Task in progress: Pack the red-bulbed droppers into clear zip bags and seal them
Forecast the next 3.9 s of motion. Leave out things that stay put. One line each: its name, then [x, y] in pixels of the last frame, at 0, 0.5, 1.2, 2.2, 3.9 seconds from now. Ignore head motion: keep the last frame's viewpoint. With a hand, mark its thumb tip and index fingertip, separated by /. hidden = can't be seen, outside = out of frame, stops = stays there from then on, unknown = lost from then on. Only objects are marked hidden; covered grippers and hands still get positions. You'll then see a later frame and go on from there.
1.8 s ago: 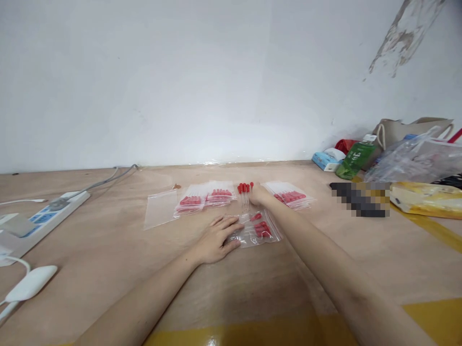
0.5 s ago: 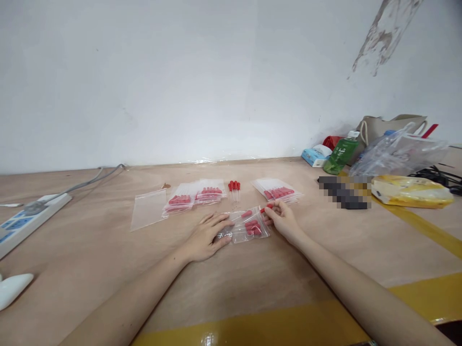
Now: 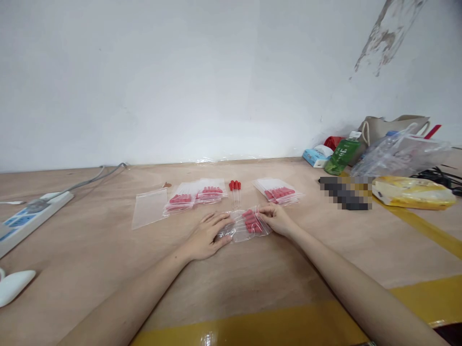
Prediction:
clear zip bag of droppers: [245, 224] [245, 225] [266, 188] [261, 195] [258, 190]
clear zip bag: [150, 208] [150, 208] [154, 201] [184, 193] [237, 233]
left hand: [231, 238]/[235, 222] [231, 237]/[236, 217] [164, 201]/[152, 195] [172, 196]/[176, 191] [227, 250]/[235, 231]
right hand: [254, 215]/[252, 219] [255, 215]/[252, 215] [276, 186]/[279, 189] [270, 205]/[269, 204] [255, 248]/[251, 241]

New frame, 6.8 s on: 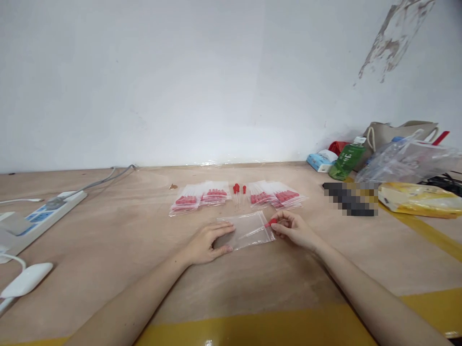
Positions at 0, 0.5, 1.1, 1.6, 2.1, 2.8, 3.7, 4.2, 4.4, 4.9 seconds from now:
red-bulbed dropper: [263, 226] [251, 239] [250, 240] [250, 240] [250, 240] [250, 240] hidden hidden hidden hidden
red-bulbed dropper: [244, 194] [244, 194] [244, 194] [263, 188] [281, 212] [253, 234] hidden hidden hidden hidden
red-bulbed dropper: [238, 192] [238, 192] [238, 192] [238, 192] [238, 192] [238, 192] [238, 193] [244, 189] [285, 198] [293, 213]
left hand: [232, 249]/[238, 229] [234, 249]/[240, 230] [231, 247]/[238, 242] [231, 245]/[240, 239] [232, 245]/[242, 234] [232, 244]/[241, 224] [231, 245]/[242, 236] stops
right hand: [271, 225]/[274, 222] [268, 237]/[261, 236] [247, 195]/[246, 192] [260, 190]/[265, 178] [279, 209]/[290, 201] [265, 233]/[262, 231] [240, 198]/[242, 194] [243, 192]/[248, 181] [273, 195]/[289, 180] [293, 202]/[298, 201]

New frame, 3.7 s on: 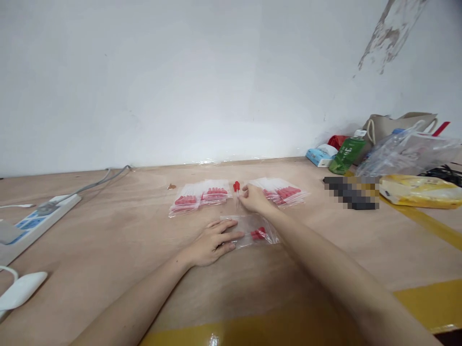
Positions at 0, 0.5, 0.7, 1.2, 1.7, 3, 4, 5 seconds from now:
red-bulbed dropper: [239, 191] [245, 187] [288, 194] [296, 210] [283, 212] [251, 226] hidden hidden
red-bulbed dropper: hidden hidden [244, 191] [244, 191] [244, 191] [244, 191] hidden [283, 210]
left hand: [234, 245]/[245, 235] [234, 246]/[244, 236] [234, 245]/[244, 236] [234, 245]/[244, 236] [234, 244]/[245, 235] [235, 243]/[239, 227] [235, 244]/[241, 230] [236, 242]/[243, 228]
right hand: [241, 196]/[243, 191] [244, 190]/[249, 178] [275, 192]/[290, 177] [295, 198]/[301, 197] [283, 205]/[286, 203] [269, 218]/[264, 216] unknown

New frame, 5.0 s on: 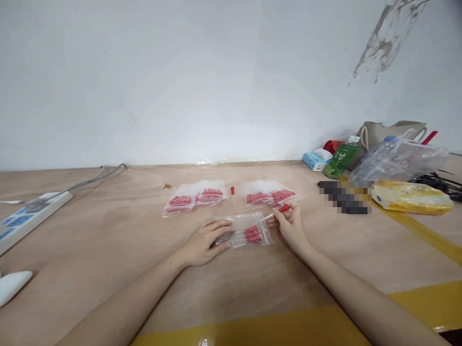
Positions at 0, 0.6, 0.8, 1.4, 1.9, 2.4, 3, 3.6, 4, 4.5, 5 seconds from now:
clear zip bag: [245, 231] [243, 229] [244, 229] [243, 230] [238, 227] [242, 226] [241, 225] [244, 226] [246, 228] [253, 228] [238, 215]
red-bulbed dropper: [276, 212] [253, 221] [248, 223] [242, 221] [238, 220] [238, 220] [238, 220] hidden hidden hidden hidden
red-bulbed dropper: [233, 195] [233, 195] [233, 195] [233, 195] [234, 186] [282, 203] [260, 214] [247, 215] hidden hidden hidden
left hand: [229, 244]/[237, 230] [229, 244]/[235, 224] [229, 244]/[236, 224] [229, 244]/[236, 231] [229, 246]/[235, 229] [229, 245]/[238, 228] [230, 245]/[239, 228] [229, 244]/[240, 229] [228, 243]/[240, 228] [234, 197]/[233, 194] [214, 203]/[215, 196]
right hand: [274, 209]/[284, 205] [262, 220]/[264, 217] [258, 221]/[260, 218] [250, 204]/[247, 204] [235, 193]/[238, 181] [278, 202]/[294, 193] [265, 212]/[269, 210] [255, 217]/[250, 220] [254, 220]/[257, 211] [265, 214]/[268, 219] [251, 212]/[253, 212]

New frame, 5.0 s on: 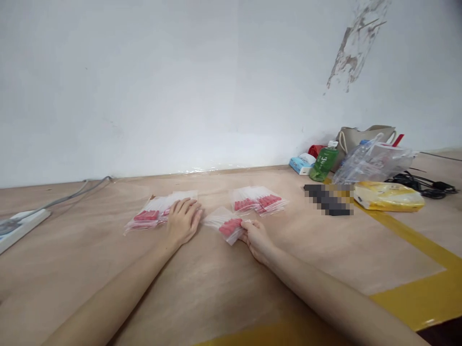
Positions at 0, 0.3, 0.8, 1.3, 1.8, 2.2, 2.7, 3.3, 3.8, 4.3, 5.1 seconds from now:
clear zip bag of droppers: [243, 200] [243, 200] [243, 200] [243, 200] [243, 200] [243, 200] [243, 200] [243, 200] [241, 202] [238, 211] [238, 209]
clear zip bag: [224, 224] [212, 216] [215, 209] [215, 209] [215, 209] [214, 208] [214, 209] [215, 209] [212, 203] stops
left hand: [201, 213]/[202, 206] [211, 241]/[217, 222] [206, 227]/[212, 220] [205, 224]/[209, 224] [205, 224]/[206, 227] [206, 223]/[207, 226] [204, 223]/[206, 225] [208, 226]/[210, 217] [217, 220]/[223, 212] [230, 231]/[235, 226] [225, 222]/[231, 222]
right hand: [238, 221]/[239, 220] [232, 225]/[232, 221] [232, 219]/[233, 221] [233, 219]/[231, 219] [234, 216]/[236, 223] [218, 220]/[217, 222] [213, 219]/[217, 223] [234, 217]/[234, 214] [240, 214]/[234, 213] [254, 221]/[248, 217] [255, 218]/[251, 219]

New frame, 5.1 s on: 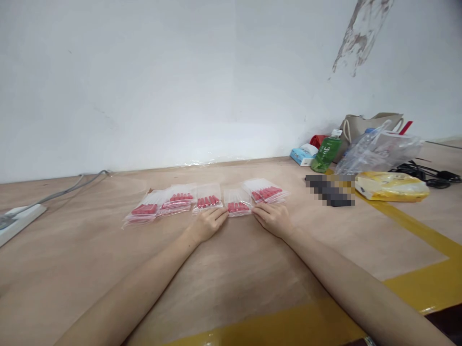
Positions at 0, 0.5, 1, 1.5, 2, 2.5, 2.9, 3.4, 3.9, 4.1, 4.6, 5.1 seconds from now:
clear zip bag of droppers: [238, 202] [235, 201] [234, 201] [235, 200] [234, 199] [215, 195] [217, 192] stops
clear zip bag of droppers: [263, 189] [263, 189] [263, 189] [263, 189] [263, 189] [263, 189] [260, 189] [261, 190] [278, 178] [260, 188] [244, 196] [242, 196]
left hand: [225, 215]/[231, 215] [228, 214]/[229, 216] [227, 214]/[229, 216] [226, 213]/[227, 215] [229, 215]/[229, 203] [222, 213]/[209, 194] [224, 215]/[227, 204] [250, 201]/[247, 192] [262, 193]/[261, 184] [239, 198]/[239, 196] [246, 216]/[247, 205] [233, 208]/[237, 208]
right hand: [256, 211]/[252, 211] [245, 213]/[242, 213] [237, 213]/[237, 215] [251, 206]/[256, 207] [246, 211]/[240, 207] [224, 204]/[219, 198] [263, 207]/[262, 190] [273, 198]/[264, 191] [291, 187]/[288, 178] [266, 196]/[259, 185] [262, 203]/[256, 198] [258, 204]/[257, 204]

